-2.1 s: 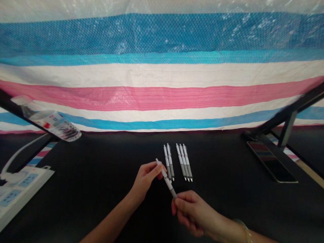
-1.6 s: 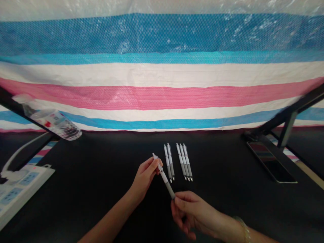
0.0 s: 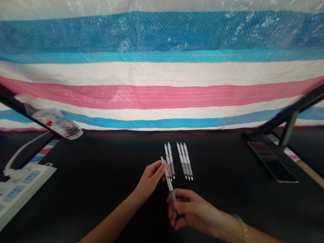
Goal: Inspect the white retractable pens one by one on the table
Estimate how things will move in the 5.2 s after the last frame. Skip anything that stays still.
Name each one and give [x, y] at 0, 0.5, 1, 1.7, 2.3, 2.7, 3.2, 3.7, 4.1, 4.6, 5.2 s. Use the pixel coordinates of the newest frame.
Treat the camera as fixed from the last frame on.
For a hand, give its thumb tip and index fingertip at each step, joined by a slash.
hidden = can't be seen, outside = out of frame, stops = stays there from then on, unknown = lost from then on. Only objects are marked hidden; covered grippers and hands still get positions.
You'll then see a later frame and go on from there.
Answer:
white retractable pen with gray grip: [170, 184] [168, 182] [168, 183] [167, 181] [160, 174] [169, 183] [169, 184] [169, 181] stops
left hand: [168, 163]/[168, 174] [166, 162]/[167, 172] [166, 161]/[167, 171] [162, 159]/[164, 168] [151, 150]/[153, 157] [165, 162]/[167, 171] [168, 167]/[169, 174] [165, 164]/[166, 170] [164, 162]/[165, 169] [163, 162]/[164, 169] [167, 164]/[166, 172]
right hand: [174, 200]/[168, 203] [174, 196]/[169, 201] [174, 194]/[168, 204] [173, 207]/[174, 205] [173, 213]/[176, 206] [173, 207]/[177, 202] [173, 205]/[178, 202] [173, 203]/[171, 202] [174, 191]/[172, 204] [173, 195]/[171, 203] [171, 200]/[173, 221]

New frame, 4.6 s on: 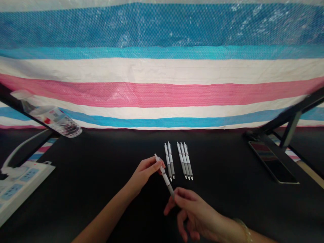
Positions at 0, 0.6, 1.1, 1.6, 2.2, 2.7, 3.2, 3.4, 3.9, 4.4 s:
white retractable pen with gray grip: [166, 179] [167, 181] [167, 177] [167, 176] [166, 176] [164, 173] [163, 170] [163, 165] [166, 161] [166, 161]
left hand: [163, 161]/[164, 168] [167, 163]/[166, 172] [170, 166]/[164, 148] [169, 165]/[162, 149] [168, 165]/[162, 152] [166, 162]/[159, 148] [164, 160]/[158, 145] [164, 159]/[158, 142] [165, 167]/[167, 155] [166, 167]/[169, 160]
right hand: [173, 195]/[170, 203] [171, 200]/[173, 222] [175, 206]/[163, 205] [177, 213]/[162, 204] [178, 214]/[162, 205] [177, 215]/[162, 208] [175, 215]/[162, 211] [175, 214]/[162, 213] [184, 190]/[171, 181] [182, 182]/[178, 184]

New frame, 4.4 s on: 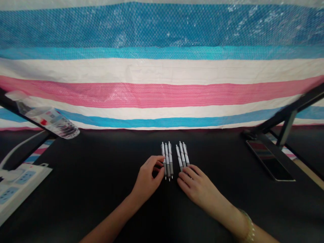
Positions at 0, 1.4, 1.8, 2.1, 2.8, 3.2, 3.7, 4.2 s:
white retractable pen with gray grip: [180, 162] [176, 188] [177, 186] [168, 183] [164, 190] stops
left hand: [165, 168]/[168, 160] [158, 173]/[154, 198] [160, 172]/[157, 192] [154, 170]/[153, 186] [162, 164]/[162, 175] stops
right hand: [181, 182]/[177, 184] [182, 187]/[180, 196] [185, 194]/[183, 188] [181, 187]/[173, 203] [171, 206]/[167, 215] [172, 214]/[169, 213] [171, 218]/[168, 212] [172, 218]/[170, 212]

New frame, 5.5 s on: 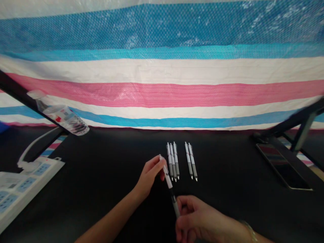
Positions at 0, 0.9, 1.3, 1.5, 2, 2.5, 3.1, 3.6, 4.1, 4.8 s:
white retractable pen with gray grip: [170, 187] [172, 187] [171, 184] [172, 184] [170, 181] [172, 182] [172, 182] [173, 179] [172, 177] [170, 176]
left hand: [166, 159]/[165, 170] [169, 164]/[170, 174] [166, 161]/[167, 170] [167, 162]/[168, 172] [165, 161]/[167, 171] [166, 161]/[168, 171] [166, 161]/[168, 170] [167, 161]/[169, 167] [171, 166]/[165, 150] [170, 164]/[162, 150]
right hand: [175, 227]/[178, 215] [178, 208]/[181, 210] [177, 201]/[172, 207] [175, 204]/[177, 215] [178, 197]/[172, 213] [177, 205]/[171, 208] [176, 204]/[180, 215] [178, 198]/[177, 217] [180, 202]/[167, 206] [188, 214]/[166, 204]

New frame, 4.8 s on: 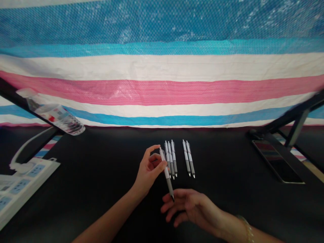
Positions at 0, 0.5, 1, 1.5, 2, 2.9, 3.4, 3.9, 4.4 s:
white retractable pen with gray grip: [167, 173] [166, 174] [162, 161] [166, 160] stops
white retractable pen with gray grip: [186, 158] [186, 158] [186, 158] [186, 158] [186, 160] [175, 180] [169, 184] stops
left hand: [167, 162]/[160, 149] [166, 162]/[159, 151] [161, 154]/[155, 141] [163, 159]/[161, 148] [157, 156]/[155, 152] [165, 169]/[158, 188] [164, 164]/[170, 176] [168, 162]/[167, 175] [166, 159]/[166, 172]
right hand: [186, 211]/[164, 202] [186, 215]/[165, 204] [183, 214]/[166, 206] [190, 187]/[176, 177] [187, 179]/[183, 183] [193, 180]/[186, 180] [178, 203]/[174, 218] [174, 204]/[172, 212] [175, 198]/[171, 206]

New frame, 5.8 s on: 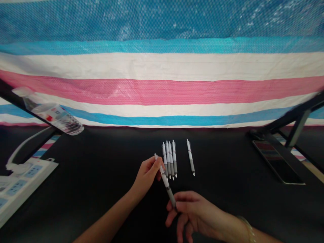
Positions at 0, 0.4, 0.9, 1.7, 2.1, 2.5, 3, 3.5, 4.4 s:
white retractable pen with gray grip: [166, 182] [162, 179] [162, 178] [168, 183] [165, 180] [164, 181] [165, 182] [166, 181] [168, 175]
left hand: [163, 157]/[164, 171] [152, 149]/[155, 162] [152, 149]/[155, 162] [163, 160]/[165, 173] [160, 157]/[163, 171] [159, 157]/[162, 171] [160, 158]/[162, 171] [160, 158]/[162, 171] [167, 163]/[169, 158]
right hand: [175, 205]/[169, 207] [174, 225]/[175, 214] [175, 227]/[175, 215] [175, 202]/[173, 213] [177, 199]/[170, 200] [174, 205]/[170, 206] [172, 215]/[174, 211] [175, 197]/[172, 217] [179, 190]/[168, 206]

